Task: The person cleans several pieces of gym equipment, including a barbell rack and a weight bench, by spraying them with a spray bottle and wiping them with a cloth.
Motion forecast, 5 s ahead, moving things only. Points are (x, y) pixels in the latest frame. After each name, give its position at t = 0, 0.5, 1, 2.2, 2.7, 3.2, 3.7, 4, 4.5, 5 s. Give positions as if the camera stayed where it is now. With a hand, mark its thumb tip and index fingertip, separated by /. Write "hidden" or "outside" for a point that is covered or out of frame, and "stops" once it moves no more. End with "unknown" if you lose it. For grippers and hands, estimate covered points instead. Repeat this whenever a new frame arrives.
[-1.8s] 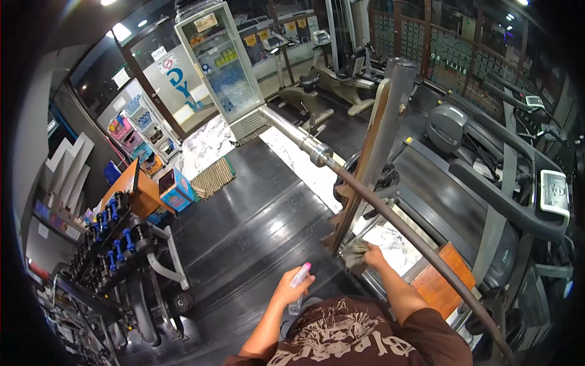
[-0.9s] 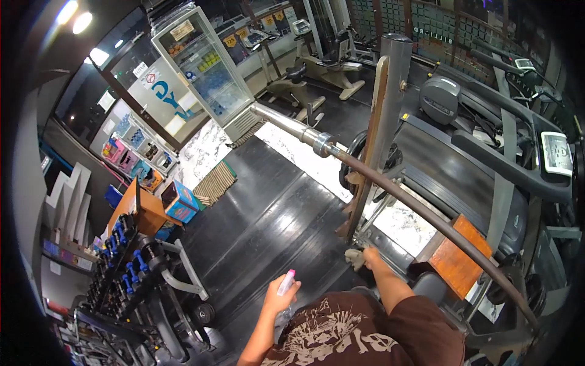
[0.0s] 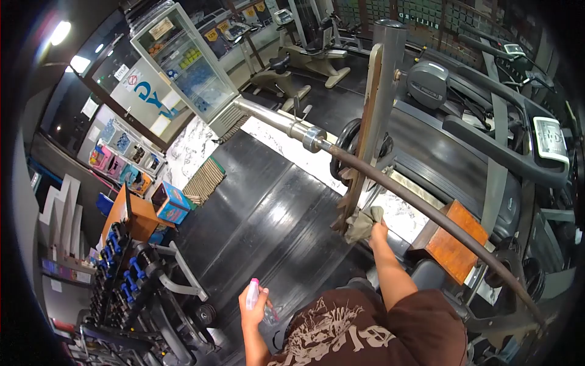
clear spray bottle with pink nozzle: (259, 300) (245, 311) (244, 317) (260, 318) (269, 290) (272, 285) (290, 266) (285, 268) (276, 278) (277, 286)
grey-beige cleaning cloth: (362, 225) (344, 224) (358, 234) (361, 217) (357, 205) (356, 222) (371, 195) (371, 216) (361, 206) (359, 221)
left hand: (266, 291)/(262, 292) (251, 301)/(248, 302) (252, 308)/(248, 309) (263, 306)/(261, 306) (274, 280)/(270, 281) (276, 275)/(272, 275) (297, 256)/(294, 257) (292, 259)/(289, 260) (283, 269)/(280, 269) (283, 277)/(280, 277)
right hand: (376, 219)/(375, 214) (353, 208)/(347, 205) (365, 227)/(365, 224) (363, 216)/(365, 209) (367, 200)/(364, 192) (362, 212)/(361, 210) (389, 189)/(385, 186) (380, 205)/(375, 206) (370, 199)/(365, 197) (363, 209)/(357, 208)

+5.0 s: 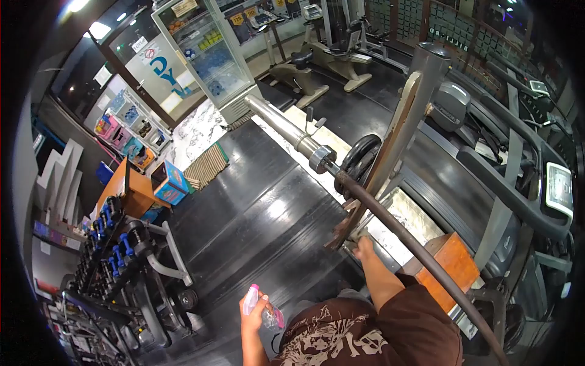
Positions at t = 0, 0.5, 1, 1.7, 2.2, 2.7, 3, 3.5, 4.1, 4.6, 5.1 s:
clear spray bottle with pink nozzle: (259, 305) (277, 305) (285, 305) (233, 322) (239, 336) (247, 357) (230, 363) (182, 361) outside outside outside
grey-beige cleaning cloth: (354, 243) (376, 233) (368, 272) (301, 329) (309, 351) (321, 365) outside outside outside outside outside
left hand: (266, 297)/(262, 296) (286, 297)/(283, 297) (299, 299)/(296, 299) (243, 321)/(241, 319) (251, 338)/(249, 336) (259, 358)/(256, 356) (241, 365)/(239, 362) (189, 364)/(188, 361) outside outside outside
right hand: (360, 231)/(354, 230) (393, 224)/(383, 221) (380, 267)/(368, 263) (312, 328)/(309, 321) (317, 347)/(315, 342) (327, 363)/(323, 357) outside outside outside outside outside

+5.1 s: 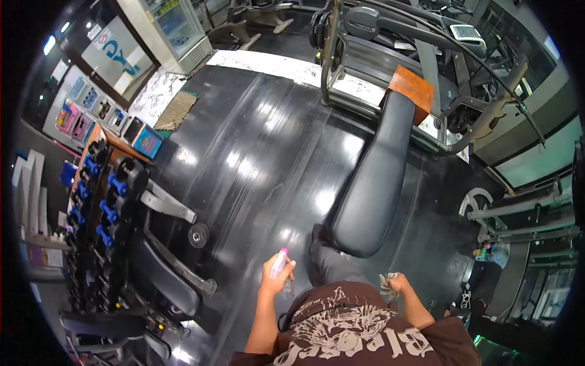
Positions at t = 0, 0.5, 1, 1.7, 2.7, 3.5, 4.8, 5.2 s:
clear spray bottle with pink nozzle: (281, 270) (306, 297) (366, 280) (390, 277) (422, 258) (445, 237) (445, 226) (439, 232)
grey-beige cleaning cloth: (388, 287) (410, 282) (460, 234) (450, 212) (459, 175) (468, 164) (467, 144) (448, 144)
left hand: (295, 263)/(290, 263) (316, 290)/(313, 293) (371, 270)/(368, 274) (394, 269)/(392, 273) (421, 249)/(421, 254) (443, 229)/(443, 233) (443, 218)/(445, 222) (438, 223)/(438, 227)
right hand: (386, 280)/(391, 277) (408, 278)/(412, 272) (460, 230)/(459, 225) (450, 210)/(449, 205) (458, 170)/(456, 168) (468, 163)/(465, 161) (469, 142)/(464, 138) (451, 144)/(445, 140)

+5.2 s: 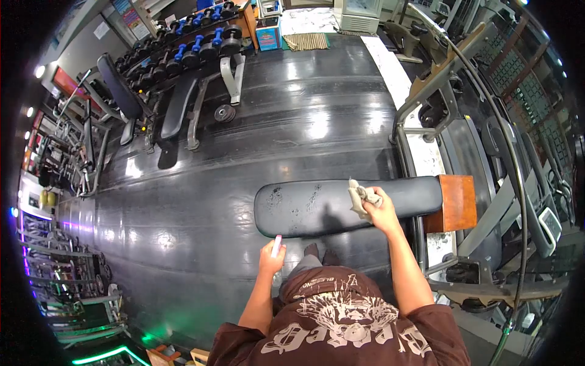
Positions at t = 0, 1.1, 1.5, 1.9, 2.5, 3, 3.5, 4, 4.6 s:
clear spray bottle with pink nozzle: (276, 252) (350, 263) (386, 265) (403, 256) (415, 246) (429, 234) (443, 226) (436, 228) (347, 270)
grey-beige cleaning cloth: (362, 199) (439, 214) (457, 214) (472, 214) (478, 215) (484, 217) (485, 218) (483, 218) (433, 209)
left hand: (284, 245)/(281, 250) (358, 257)/(353, 262) (393, 260)/(389, 265) (410, 253)/(404, 256) (422, 246)/(416, 248) (435, 235)/(429, 236) (450, 227)/(444, 226) (443, 228)/(437, 227) (351, 257)/(349, 261)
right hand: (364, 202)/(365, 194) (441, 215)/(441, 207) unknown

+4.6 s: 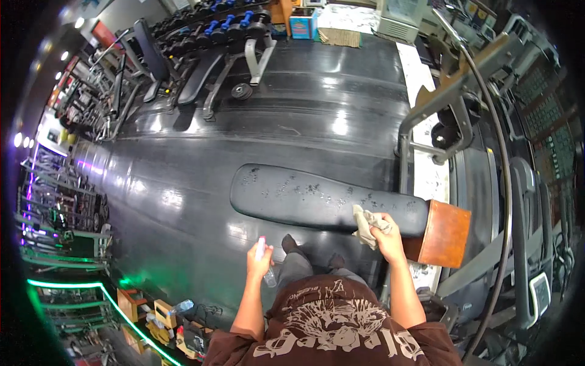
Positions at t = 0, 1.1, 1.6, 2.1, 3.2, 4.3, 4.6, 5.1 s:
clear spray bottle with pink nozzle: (263, 257) (206, 213) (200, 212) (205, 194) (224, 189) stops
grey-beige cleaning cloth: (367, 226) (303, 197) (279, 196) (249, 164) (243, 188) (237, 172) (237, 194) (239, 205)
left hand: (271, 246)/(268, 249) (210, 207)/(208, 208) (204, 208)/(204, 206) (210, 190)/(209, 190) (227, 184)/(226, 190) stops
right hand: (370, 227)/(371, 219) (300, 193)/(306, 191) (279, 195)/(284, 191) (250, 170)/(248, 162) (245, 196)/(239, 187) (238, 178)/(236, 171) (243, 196)/(232, 192) (239, 209)/(235, 206)

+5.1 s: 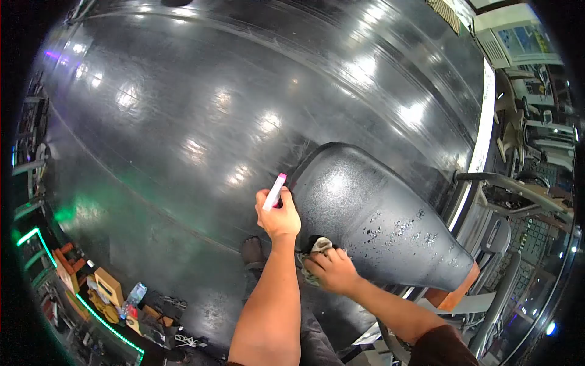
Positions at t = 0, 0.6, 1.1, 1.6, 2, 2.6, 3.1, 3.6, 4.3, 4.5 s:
grey-beige cleaning cloth: (315, 256) (310, 257) (312, 161) (335, 141) (314, 272) (330, 241) (382, 171) (393, 198) (407, 192) (389, 209)
right hand: (317, 268)/(304, 257) (310, 267)/(304, 250) (315, 172)/(312, 153) (340, 151)/(337, 129) (317, 281)/(305, 267) (326, 254)/(325, 236) (379, 181)/(386, 167) (393, 204)/(393, 193) (407, 200)/(412, 183) (384, 217)/(392, 197)

